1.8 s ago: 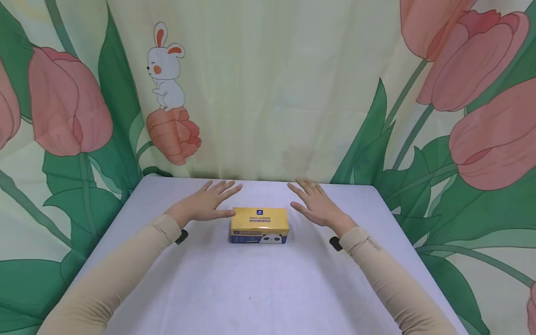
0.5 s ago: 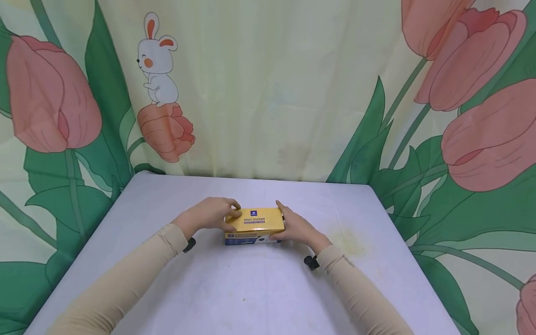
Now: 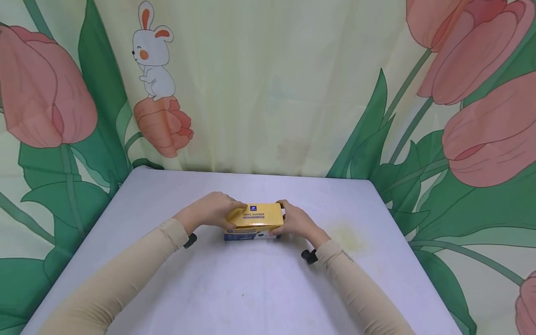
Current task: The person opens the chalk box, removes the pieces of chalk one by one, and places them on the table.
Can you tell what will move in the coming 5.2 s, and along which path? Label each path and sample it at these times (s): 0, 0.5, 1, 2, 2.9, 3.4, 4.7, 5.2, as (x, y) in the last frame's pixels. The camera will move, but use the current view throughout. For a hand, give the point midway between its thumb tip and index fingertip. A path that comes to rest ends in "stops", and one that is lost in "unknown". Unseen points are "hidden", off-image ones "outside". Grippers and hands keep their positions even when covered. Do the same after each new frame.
left hand: (243, 219) (243, 222) (243, 222) (239, 214) (231, 188) (238, 200) (230, 201) (219, 193)
right hand: (274, 219) (275, 219) (275, 219) (275, 219) (276, 219) (275, 219) (287, 198) (297, 198)

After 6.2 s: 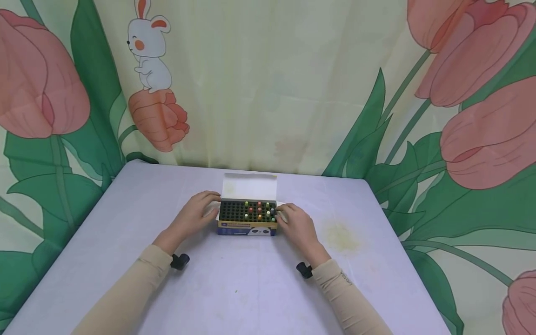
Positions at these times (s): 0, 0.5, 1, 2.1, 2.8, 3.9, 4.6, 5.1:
green chalk stick: (273, 219) (273, 219) hidden (273, 217) (275, 215) (274, 213) (273, 208) (275, 206)
left hand: (223, 206) (232, 205) (236, 205) stops
right hand: (278, 215) (276, 220) (274, 221) (273, 219) (275, 213) (278, 207) (278, 198) (282, 194)

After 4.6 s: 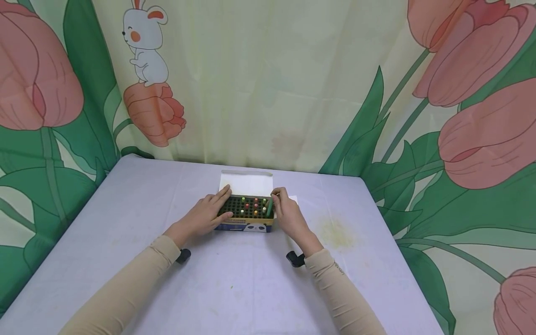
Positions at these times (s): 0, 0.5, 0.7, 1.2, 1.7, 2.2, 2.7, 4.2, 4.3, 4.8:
green chalk stick: (271, 206) (272, 203) (277, 201) (281, 200) (291, 196) (298, 198) (306, 201) (328, 221) stops
right hand: (275, 195) (279, 191) (284, 189) (288, 186) (298, 183) (304, 185) (311, 188) (331, 215) stops

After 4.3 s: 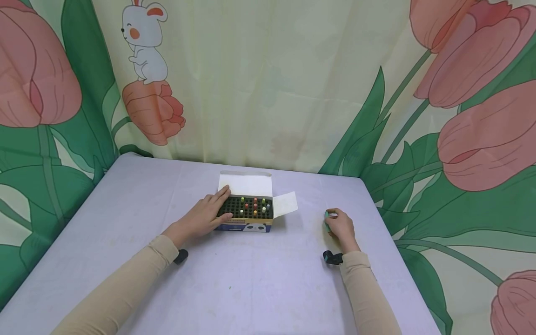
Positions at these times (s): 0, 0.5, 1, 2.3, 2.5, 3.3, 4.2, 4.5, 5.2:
right hand: (330, 215) (330, 217) (330, 218) (324, 194) (316, 186) (272, 198) (263, 212) stops

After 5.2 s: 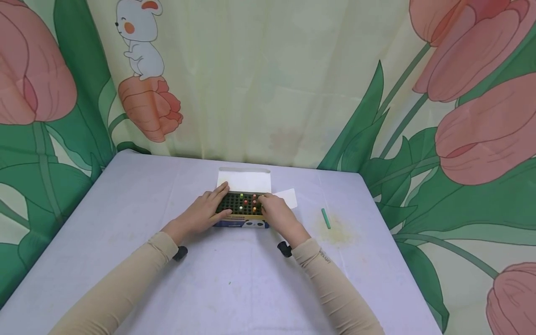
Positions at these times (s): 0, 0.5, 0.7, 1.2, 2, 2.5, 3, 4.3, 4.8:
pale yellow chalk stick: hidden hidden hidden hidden (261, 197) (261, 200) (261, 198) (274, 194) (287, 191)
right hand: (262, 208) (261, 206) (261, 206) (261, 204) (259, 196) (259, 200) (260, 198) (276, 186) (289, 182)

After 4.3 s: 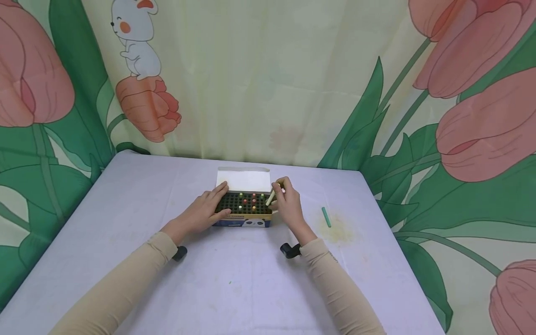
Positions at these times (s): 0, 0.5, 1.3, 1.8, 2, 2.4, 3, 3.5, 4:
pale yellow chalk stick: (273, 194) (286, 190) (299, 191) (313, 199) (314, 203) (317, 206) (320, 208) (322, 210) (322, 214)
right hand: (275, 185) (288, 181) (303, 184) (316, 192) (318, 196) (321, 201) (323, 206) stops

